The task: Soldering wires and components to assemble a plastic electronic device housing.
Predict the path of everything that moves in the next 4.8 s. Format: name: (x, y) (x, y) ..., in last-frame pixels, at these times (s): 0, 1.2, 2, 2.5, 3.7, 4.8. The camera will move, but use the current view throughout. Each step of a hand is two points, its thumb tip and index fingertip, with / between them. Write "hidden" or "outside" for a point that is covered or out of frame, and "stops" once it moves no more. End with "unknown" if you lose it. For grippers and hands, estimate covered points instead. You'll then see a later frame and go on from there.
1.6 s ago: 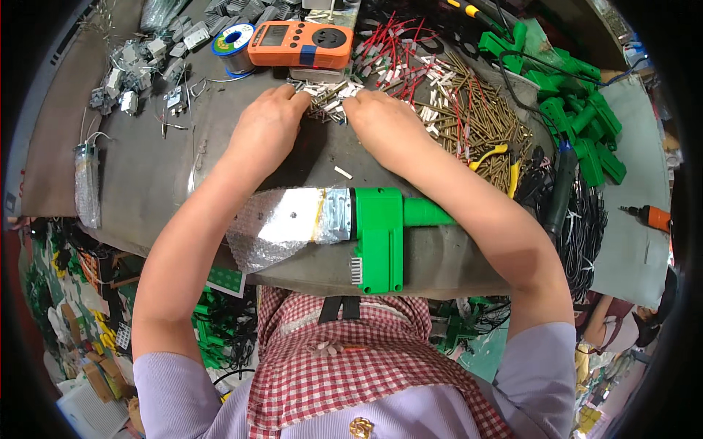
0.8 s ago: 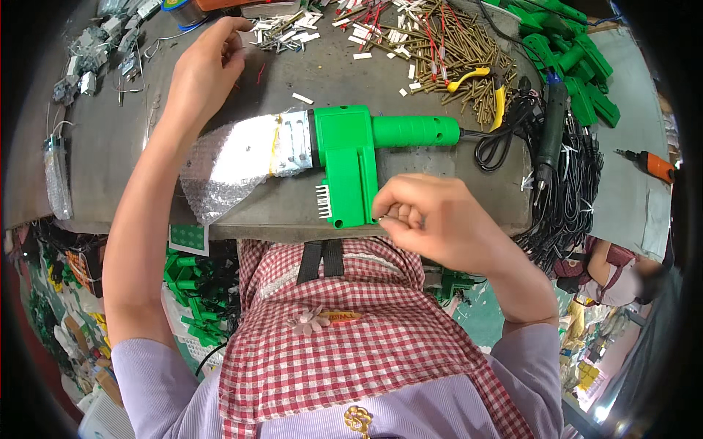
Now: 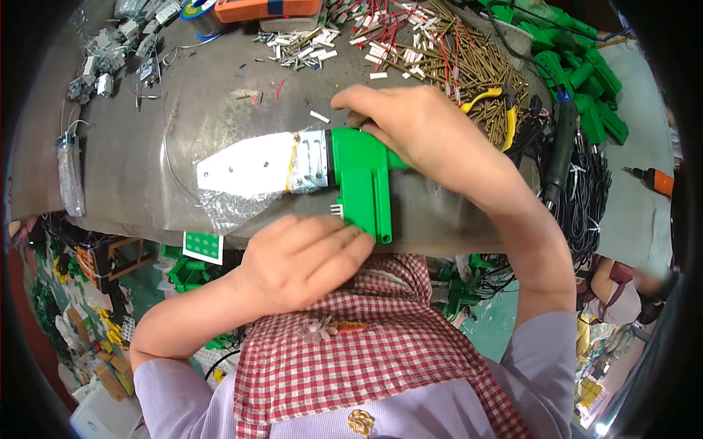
green pipe welder with metal plate and cord: (354, 162) (353, 177) (353, 177) (340, 159) (339, 174) (337, 190)
long brass screw: hidden hidden hidden hidden (428, 197) (388, 177)
left hand: (348, 256)/(361, 232) (256, 64)/(263, 48) (436, 144)/(444, 128) (426, 173)/(448, 143) (373, 118)/(392, 105) (385, 138)/(410, 127)
right hand: (374, 125)/(357, 107) (385, 40)/(383, 36) (464, 162)/(464, 145) (454, 181)/(459, 170) (438, 209)/(441, 199) (405, 197)/(405, 185)

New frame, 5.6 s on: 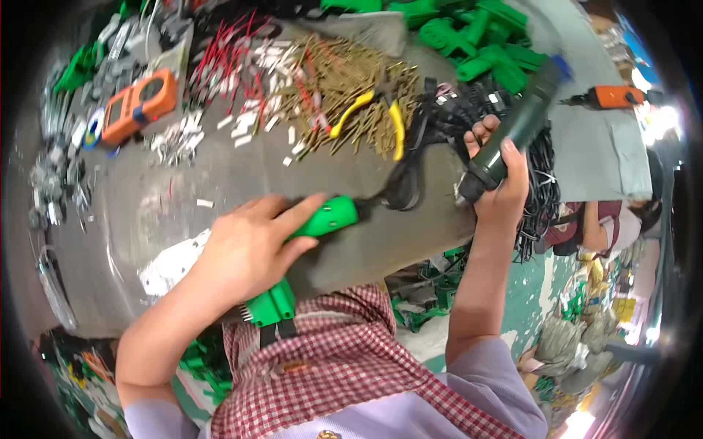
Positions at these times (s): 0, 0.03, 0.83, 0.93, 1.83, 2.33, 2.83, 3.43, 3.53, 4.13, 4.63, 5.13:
green pipe welder with metal plate and cord: (264, 258) (268, 260) (269, 258) (270, 258) (280, 228) (282, 218) (273, 217) (274, 226) (272, 228) (299, 274) (301, 281) (299, 274)
dark electric screwdriver: (514, 132) (511, 134) (410, 206) (395, 220) (447, 249) (343, 336) (319, 363) (284, 372) (278, 375) (314, 239) (289, 281) (424, 198)
left hand: (298, 241)/(303, 193) (308, 248)/(315, 201) (328, 254)/(329, 216) (328, 252)/(330, 214) (330, 219)/(342, 178) (306, 228)/(297, 158) (293, 233)/(282, 160) (267, 245)/(290, 197) (265, 254)/(289, 204) (282, 295)/(315, 272) (284, 305)/(307, 288) (278, 300)/(286, 253)
right hand: (496, 129)/(503, 102) (498, 135)/(498, 105) (389, 285)/(385, 108) (370, 300)/(357, 122) (394, 295)/(472, 118) (330, 370)/(295, 269) (299, 370)/(275, 268) (286, 383)/(235, 297) (283, 394)/(228, 298) (295, 323)/(273, 150) (313, 360)/(196, 187) (472, 239)/(433, 75)

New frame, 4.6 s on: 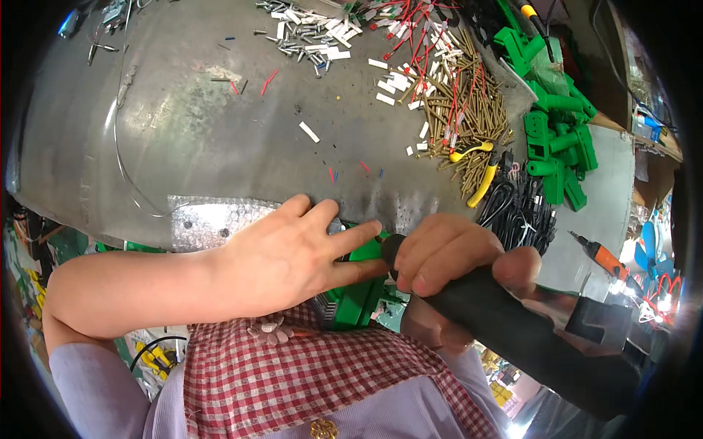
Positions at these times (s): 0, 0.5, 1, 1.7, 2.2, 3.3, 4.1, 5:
green pipe welder with metal plate and cord: (357, 261) (354, 255) (355, 250) (354, 247) (358, 243) (353, 241) (353, 240) (388, 262)
dark electric screwdriver: (505, 318) (518, 275) (463, 256) (462, 252) (466, 251) (454, 269) (454, 273) (549, 237)
left hand: (325, 276)/(354, 268) (311, 263)/(359, 229) (302, 265)/(347, 183) (311, 271)/(358, 179) (307, 263)/(340, 150) (300, 260)/(353, 172) (300, 263)/(359, 178) (364, 279)/(435, 233)
right hand: (448, 368)/(549, 249) (551, 321)/(570, 214) (518, 267)/(510, 240) (512, 266)/(508, 237) (519, 264)/(513, 233) (508, 286)/(509, 255) (506, 282)/(508, 260) (570, 215)/(563, 210)

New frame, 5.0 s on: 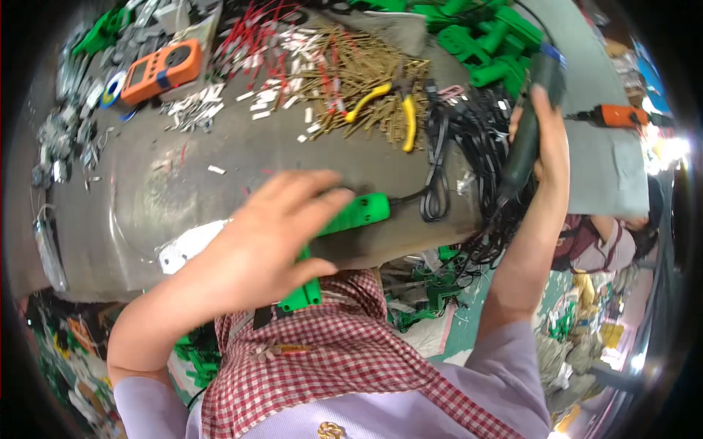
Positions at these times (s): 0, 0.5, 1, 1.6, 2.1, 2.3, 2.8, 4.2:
green pipe welder with metal plate and cord: (291, 236) (229, 241) (77, 371) (190, 379) (195, 385) (195, 385) (195, 385) hidden
bubble-wrapped heating plate with white wires: (49, 255) (49, 255) (49, 255) (49, 255) (49, 247) (39, 251) (204, 234) (218, 235)
black spacer frame: hidden hidden hidden hidden (245, 154) (263, 225) (291, 189) (273, 222)
left hand: (317, 268)/(349, 193) (268, 146)/(283, 70) (86, 384)/(81, 367) (195, 368)/(192, 364) (60, 238)/(43, 246) (58, 234)/(35, 242) (275, 247)/(272, 217) (280, 248)/(282, 208)
right hand: (532, 90)/(529, 94) (434, 76)/(442, 55) (320, 9)/(315, 5) (388, 31)/(393, 16) (287, 163)/(246, 118) (292, 221)/(260, 192) (327, 201)/(296, 176) (448, 39)/(458, 27)

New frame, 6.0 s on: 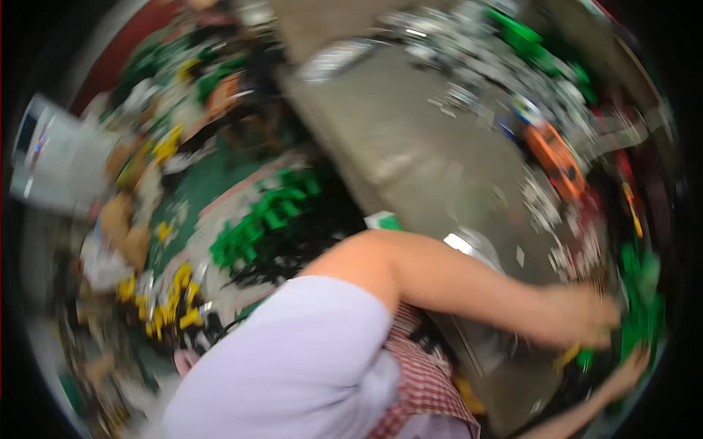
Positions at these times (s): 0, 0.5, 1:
green plastic housing half: hidden (585, 316) (499, 190)
green plastic housing half: hidden (587, 339) (618, 331)
left hand: (579, 347)/(599, 339) (573, 287)/(595, 298) (468, 195)/(476, 173)
right hand: (637, 340)/(645, 342) (592, 339)/(604, 319) (589, 340)/(600, 335)

